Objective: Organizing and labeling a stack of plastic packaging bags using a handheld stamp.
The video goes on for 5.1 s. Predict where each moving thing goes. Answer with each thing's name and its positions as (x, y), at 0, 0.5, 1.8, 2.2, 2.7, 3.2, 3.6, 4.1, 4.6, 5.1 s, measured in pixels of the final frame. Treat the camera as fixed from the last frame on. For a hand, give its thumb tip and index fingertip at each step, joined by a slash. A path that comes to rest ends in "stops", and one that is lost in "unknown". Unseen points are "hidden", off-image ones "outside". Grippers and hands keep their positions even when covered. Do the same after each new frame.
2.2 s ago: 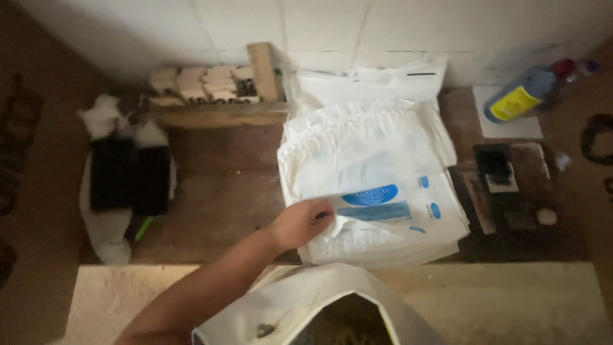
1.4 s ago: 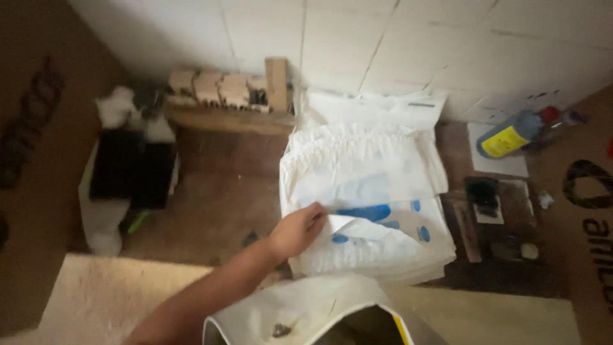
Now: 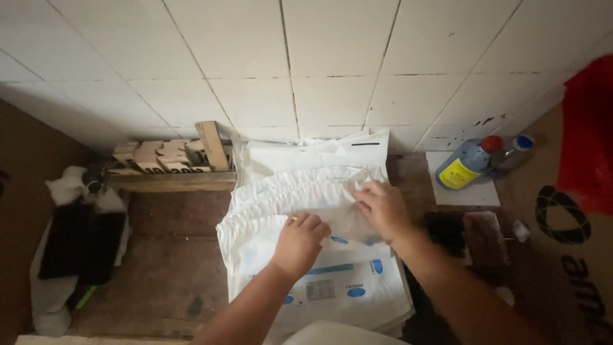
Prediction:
left hand: (316, 245)/(323, 234) (307, 223)/(316, 219) (314, 220)/(314, 222) (305, 226)/(315, 218) (303, 228)/(317, 215) (306, 225)/(321, 211) (315, 221)/(327, 205) (323, 228)/(316, 231) (309, 236)/(324, 223) (311, 232)/(315, 233)
right hand: (356, 204)/(356, 199) (356, 204)/(356, 196) (357, 212)/(355, 208) (359, 208)/(359, 205) (360, 202)/(362, 200) (361, 203)/(362, 201) (354, 235)/(354, 205) (362, 213)/(362, 210) (357, 199)/(363, 192) (348, 230)/(351, 231)

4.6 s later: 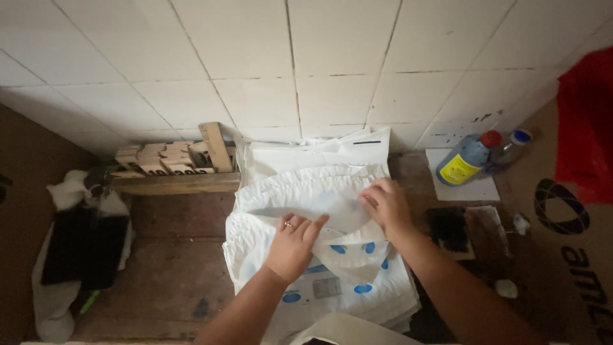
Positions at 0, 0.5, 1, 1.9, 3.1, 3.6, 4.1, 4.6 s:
left hand: (311, 235)/(325, 222) (314, 230)/(317, 231) (312, 236)/(330, 223) (319, 237)/(332, 218) (314, 237)/(333, 208) (321, 231)/(326, 229) (311, 230)/(334, 204) (325, 231)/(325, 230)
right hand: (357, 199)/(362, 192) (350, 228)/(352, 228) (356, 221)/(357, 220) (362, 203)/(363, 202) (359, 207)/(359, 201) (361, 210)/(362, 204) (357, 215)/(354, 213) (362, 209)/(364, 210)

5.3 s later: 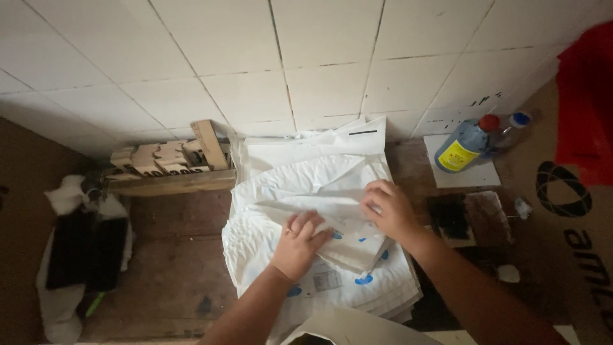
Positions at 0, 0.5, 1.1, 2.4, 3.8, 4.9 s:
left hand: (326, 234)/(329, 231) (328, 240)/(326, 239) (321, 229)/(326, 225) (315, 223)/(332, 204) (319, 231)/(322, 225) (325, 232)/(332, 219)
right hand: (360, 204)/(363, 206) (358, 207)/(361, 193) (357, 175)/(356, 171) (355, 183)/(359, 172) (367, 186)/(369, 183) (368, 189)/(368, 182)

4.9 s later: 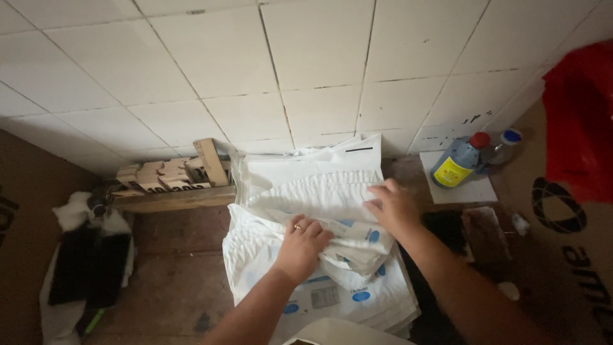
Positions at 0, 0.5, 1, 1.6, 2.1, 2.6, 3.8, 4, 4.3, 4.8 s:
left hand: (324, 247)/(330, 234) (320, 248)/(334, 240) (318, 246)/(330, 225) (327, 245)/(328, 240) (319, 248)/(335, 217) (324, 251)/(335, 238) (328, 249)/(333, 239) (326, 245)/(337, 225) (328, 247)/(339, 233) (322, 250)/(340, 235)
right hand: (365, 205)/(366, 197) (368, 206)/(369, 201) (365, 225)/(363, 227) (368, 214)/(368, 208) (364, 237)/(366, 232) (370, 216)/(370, 213) (369, 224)/(367, 220) (369, 229)/(370, 229) (371, 225)/(367, 215) (376, 228)/(383, 215)

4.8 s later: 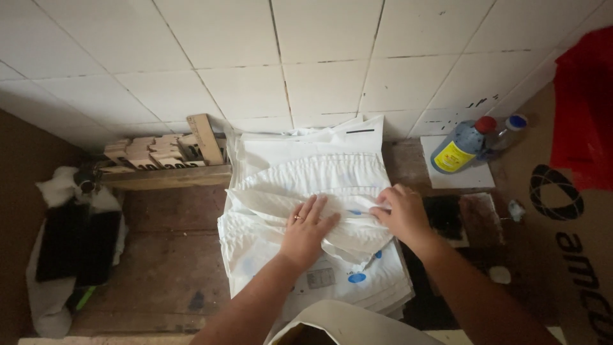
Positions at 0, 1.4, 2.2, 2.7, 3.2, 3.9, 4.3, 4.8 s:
left hand: (319, 232)/(337, 218) (326, 229)/(336, 214) (321, 231)/(329, 215) (325, 232)/(336, 210) (314, 224)/(334, 198) (325, 227)/(335, 218) (314, 228)/(327, 199) (319, 227)/(333, 211)
right hand: (373, 211)/(382, 199) (375, 207)/(380, 199) (372, 186)/(374, 181) (367, 186)/(368, 178) (365, 220)/(360, 221) (369, 193)/(367, 183) (361, 218)/(361, 216) (364, 205)/(361, 200)

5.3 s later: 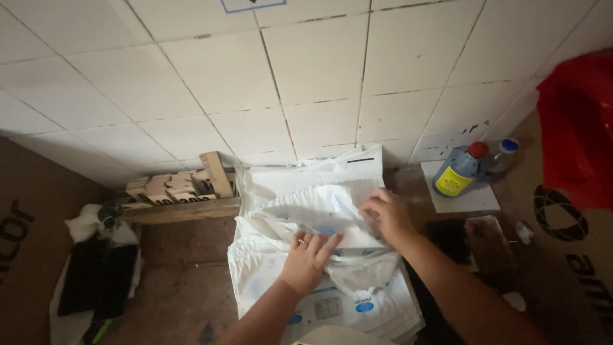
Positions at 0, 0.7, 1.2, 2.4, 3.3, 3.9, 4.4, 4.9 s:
left hand: (326, 256)/(339, 234) (331, 244)/(334, 246) (322, 251)/(334, 217) (337, 254)/(332, 260) (332, 254)/(337, 245) (329, 256)/(334, 239) (330, 253)/(339, 243) (327, 251)/(339, 230)
right hand: (361, 214)/(361, 214) (364, 238)/(364, 237) (363, 225)/(361, 225) (361, 243)/(363, 242) (371, 219)/(372, 214) (369, 223)/(369, 220) (376, 221)/(373, 219) (371, 218)/(371, 210)

